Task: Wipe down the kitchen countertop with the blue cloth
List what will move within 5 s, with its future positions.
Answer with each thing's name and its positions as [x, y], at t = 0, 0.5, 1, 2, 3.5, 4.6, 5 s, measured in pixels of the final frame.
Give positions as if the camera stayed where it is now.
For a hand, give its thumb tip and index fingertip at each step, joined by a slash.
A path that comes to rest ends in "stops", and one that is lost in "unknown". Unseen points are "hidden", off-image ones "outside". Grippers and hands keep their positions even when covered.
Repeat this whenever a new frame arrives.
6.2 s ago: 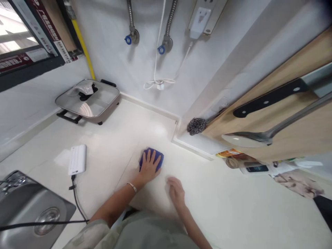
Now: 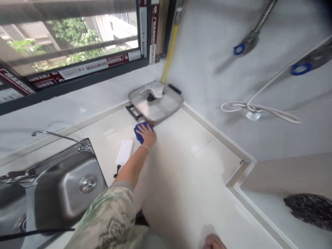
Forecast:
blue cloth: [143, 131] [164, 167] [208, 245] [186, 182] [200, 184] [203, 184] [194, 201]
left hand: [153, 132]/[147, 125] [172, 178]/[173, 164] outside [196, 195]/[197, 179] [164, 154]/[162, 153] stops

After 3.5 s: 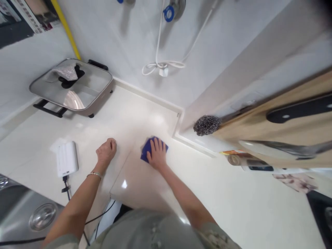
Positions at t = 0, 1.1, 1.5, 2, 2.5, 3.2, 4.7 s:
blue cloth: [154, 149] [155, 148] [152, 165] [117, 125] [120, 97] [152, 111] [184, 179]
right hand: [149, 152]/[152, 141] [150, 150]/[152, 139] [152, 170]/[149, 159] [116, 130]/[113, 122] [116, 100]/[119, 93] [150, 113]/[153, 107] [181, 181]/[190, 172]

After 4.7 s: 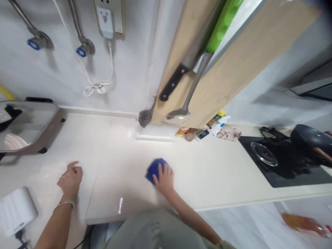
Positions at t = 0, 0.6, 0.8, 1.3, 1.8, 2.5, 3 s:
blue cloth: [158, 172] [174, 148] [169, 133] [155, 135] [138, 150] [141, 168] [128, 163]
left hand: [76, 167]/[75, 164] [76, 167]/[75, 164] [76, 166]/[75, 164] [76, 167]/[75, 164] [102, 158]/[104, 158] [142, 166]/[141, 163] [124, 158]/[122, 157]
right hand: [156, 174]/[161, 163] [174, 149]/[176, 146] [169, 136]/[175, 134] [152, 140]/[158, 135] [141, 155]/[139, 149] [148, 170]/[147, 164] [153, 172]/[153, 171]

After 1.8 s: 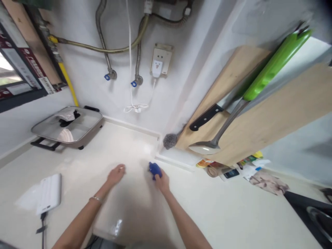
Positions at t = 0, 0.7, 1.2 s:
blue cloth: [155, 170] [156, 190] [143, 180]
left hand: [123, 168]/[124, 168] [157, 188]/[156, 184] [141, 174]/[139, 173]
right hand: [158, 176]/[157, 169] [163, 195]/[163, 188] [167, 200]/[167, 199]

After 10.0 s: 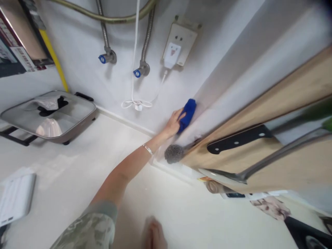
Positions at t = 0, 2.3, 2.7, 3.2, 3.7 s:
blue cloth: [186, 115] hidden [156, 216] outside [232, 230]

